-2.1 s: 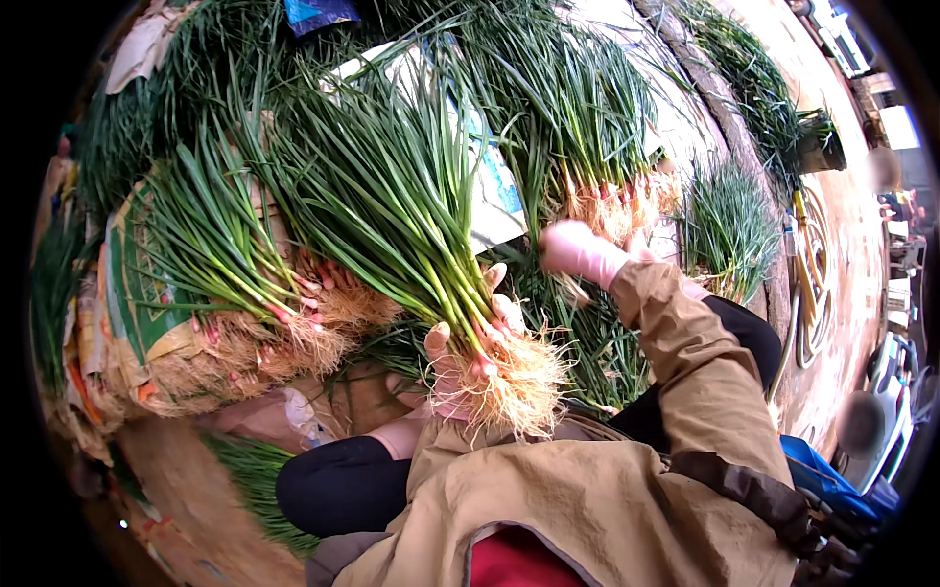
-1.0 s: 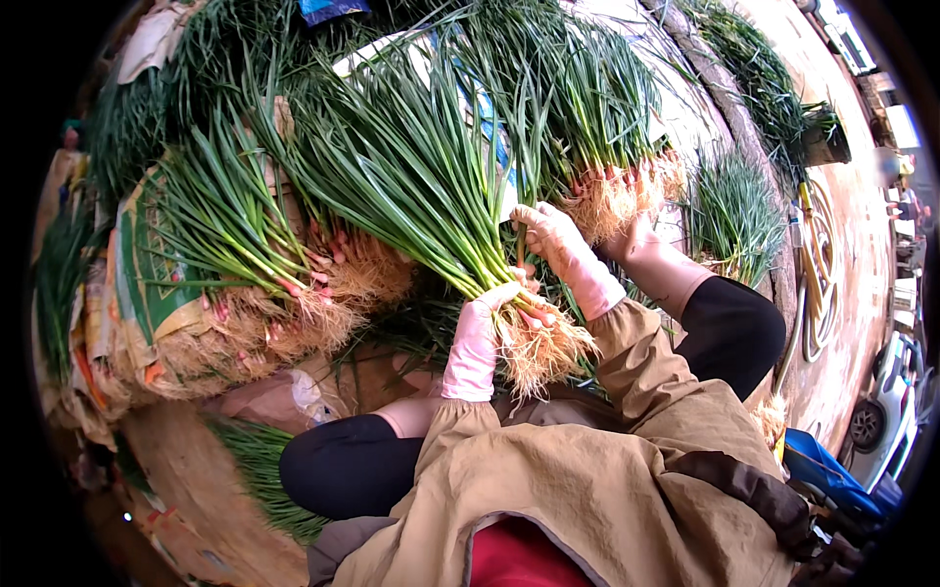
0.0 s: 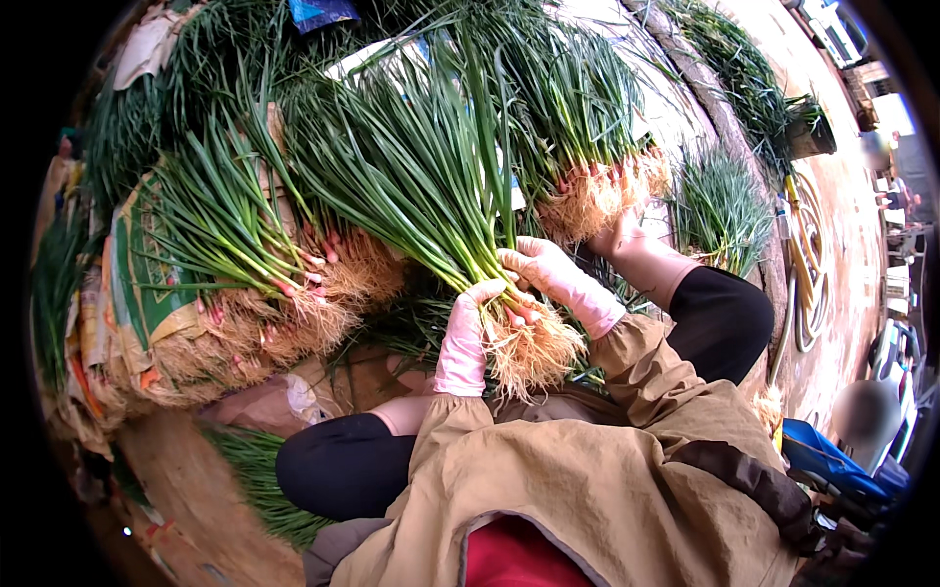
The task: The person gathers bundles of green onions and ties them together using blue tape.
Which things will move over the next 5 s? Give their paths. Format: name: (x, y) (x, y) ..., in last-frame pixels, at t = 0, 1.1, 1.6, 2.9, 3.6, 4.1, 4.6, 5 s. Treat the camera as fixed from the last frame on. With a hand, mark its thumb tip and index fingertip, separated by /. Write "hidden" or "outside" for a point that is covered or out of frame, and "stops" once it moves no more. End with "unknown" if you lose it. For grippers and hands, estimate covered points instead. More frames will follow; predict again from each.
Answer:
bunch of green onions: (444, 214) (436, 211) (421, 213) (443, 216) (440, 222) (436, 223) (420, 222) (437, 212)
left hand: (494, 285)/(513, 277) (481, 280)/(500, 261) (460, 285)/(485, 266) (466, 291)/(508, 259) (490, 284)/(511, 265) (474, 285)/(505, 264) (442, 297)/(473, 251) (480, 277)/(500, 244)
right hand: (497, 251)/(497, 266) (517, 241)/(511, 247) (562, 141)/(571, 145) (564, 159)/(569, 158) (516, 206)/(504, 212) (515, 227)/(495, 235) (521, 251)/(536, 249) (552, 167)/(548, 175)

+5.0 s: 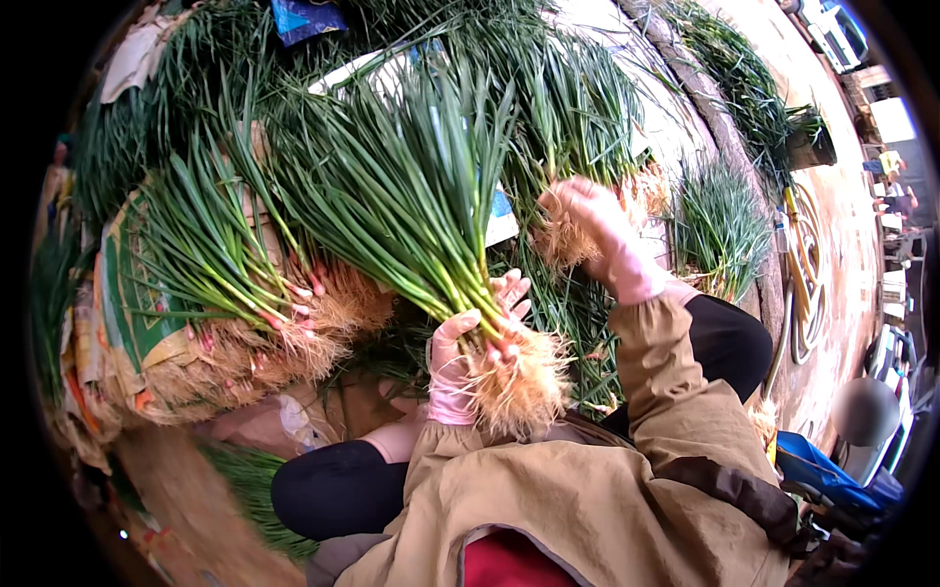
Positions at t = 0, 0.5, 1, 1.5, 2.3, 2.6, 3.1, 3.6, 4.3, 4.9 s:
bunch of green onions: (433, 241) (444, 243) (440, 247) (476, 232) (441, 246) (402, 245) (437, 242) (441, 246) (454, 243) (434, 241)
left hand: (478, 312)/(499, 274) (496, 312)/(514, 286) (496, 315)/(517, 307) (515, 306)/(543, 281) (486, 321)/(508, 289) (437, 325)/(471, 272) (488, 303)/(513, 297) (491, 311)/(513, 294) (491, 321)/(511, 297) (480, 305)/(505, 308)
right hand: (556, 192)/(551, 198) (529, 205)/(518, 208) (508, 266)/(519, 269) (594, 232)/(590, 232) (505, 229)/(495, 239) (553, 208)/(563, 214) (503, 271)/(494, 275) (542, 226)/(535, 236) (498, 303)/(508, 302) (489, 272)/(492, 279)

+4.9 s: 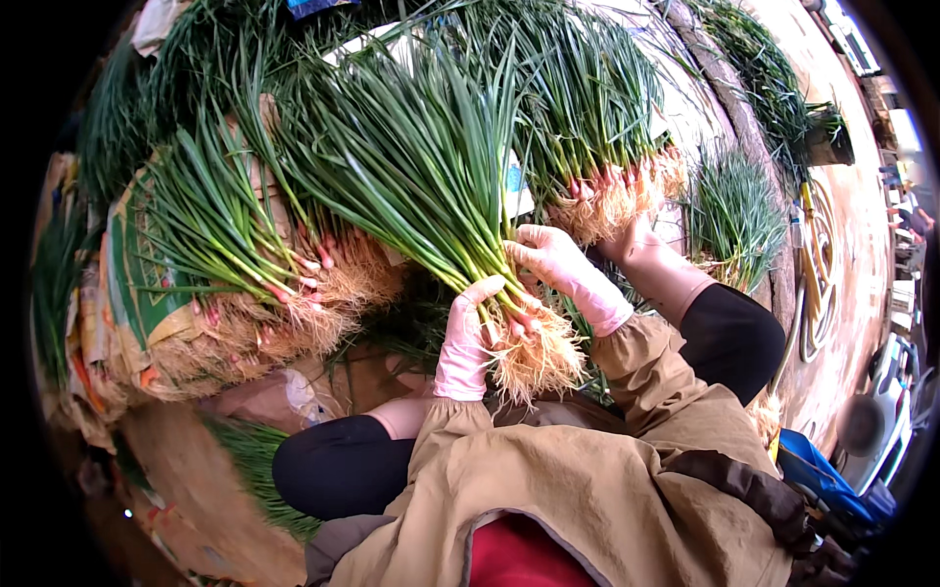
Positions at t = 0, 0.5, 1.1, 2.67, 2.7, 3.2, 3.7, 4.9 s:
bunch of green onions: (446, 214) (443, 219) (455, 213) (462, 215) (460, 215) (423, 227) (456, 215) (420, 231)
left hand: (492, 280)/(517, 285) (474, 289)/(504, 264) (495, 290)/(517, 265) (492, 283)/(521, 269) (495, 282)/(524, 269) (435, 310)/(477, 266) (495, 280)/(521, 269) (438, 309)/(478, 257)
right hand: (502, 247)/(505, 255) (542, 283)/(553, 282) (524, 206)/(512, 209) (521, 239)/(524, 250) (517, 234)/(519, 249) (527, 264)/(539, 263) (516, 244)/(511, 253) (535, 250)/(545, 251)

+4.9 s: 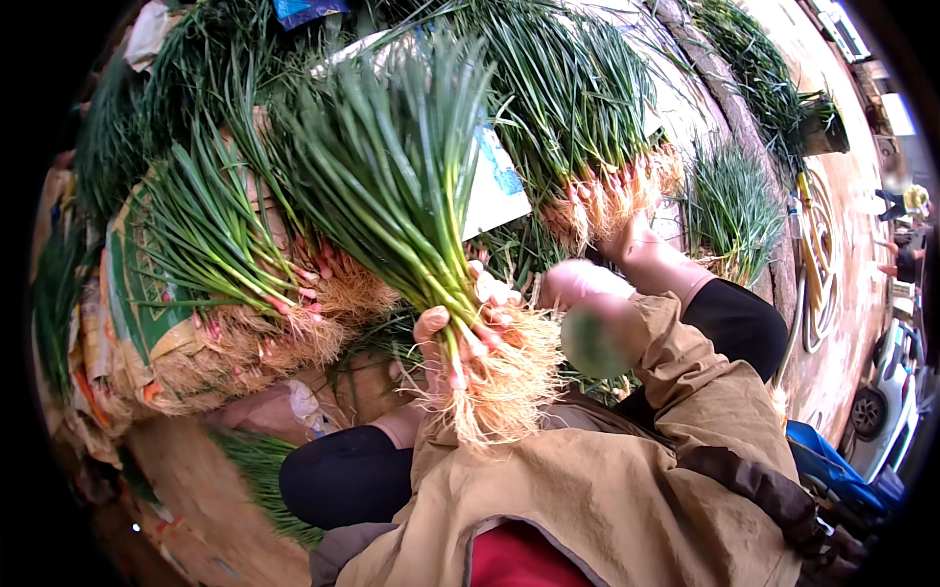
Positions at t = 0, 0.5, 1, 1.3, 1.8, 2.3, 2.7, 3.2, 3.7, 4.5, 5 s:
bunch of green onions: (419, 238) (441, 226) (443, 229) (444, 223) (450, 223) (444, 226) (442, 225) (450, 232) (440, 228) stops
left hand: (439, 315)/(478, 262) (488, 291)/(516, 271) (495, 296)/(519, 280) (492, 293)/(516, 281) (493, 300)/(526, 271) (481, 294)/(513, 269) (483, 290)/(512, 272) (468, 297)/(514, 255) (467, 314)/(510, 275) (498, 292)/(522, 283) (487, 293)/(513, 279)
right hand: (535, 253)/(545, 253) (509, 228)/(514, 231) (504, 214)/(501, 223) (512, 234)/(521, 234) (513, 252)/(518, 261) (537, 212)/(542, 210) (515, 237)/(519, 248) (510, 206)/(497, 214) (495, 252)/(500, 269) (516, 249)/(511, 259) (514, 240)/(516, 254)

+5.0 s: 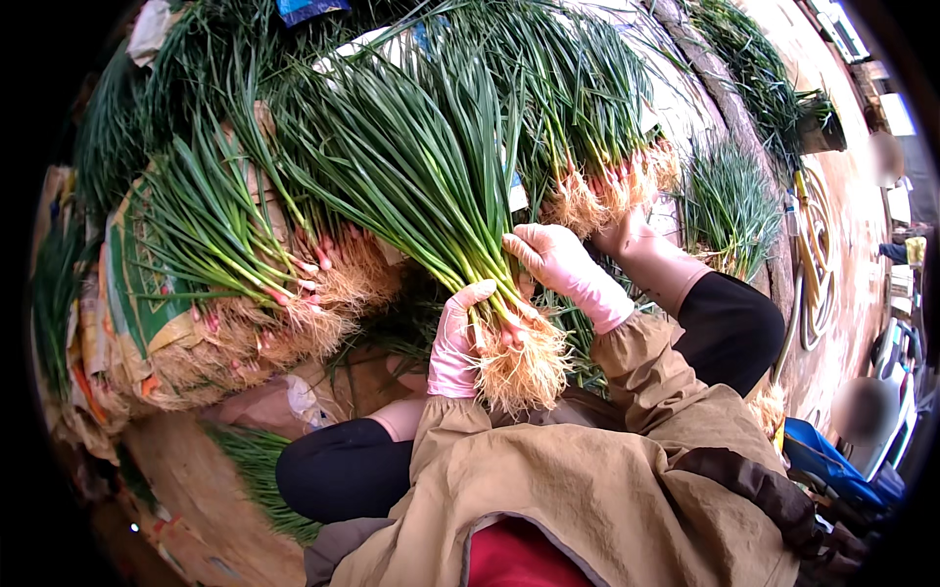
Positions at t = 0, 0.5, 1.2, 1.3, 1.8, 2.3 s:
bunch of green onions: (444, 217) (463, 211) (455, 224) (450, 227) (460, 218) (445, 221)
left hand: (484, 285)/(510, 272) (489, 294)/(534, 258) (478, 292)/(515, 259) (468, 295)/(512, 260) (497, 285)/(528, 270) (480, 283)/(514, 264)
right hand: (510, 233)/(513, 248) (571, 132)/(579, 143) (543, 229)/(557, 233) (555, 205)/(568, 200) (525, 230)/(518, 233) (503, 220)/(510, 212)

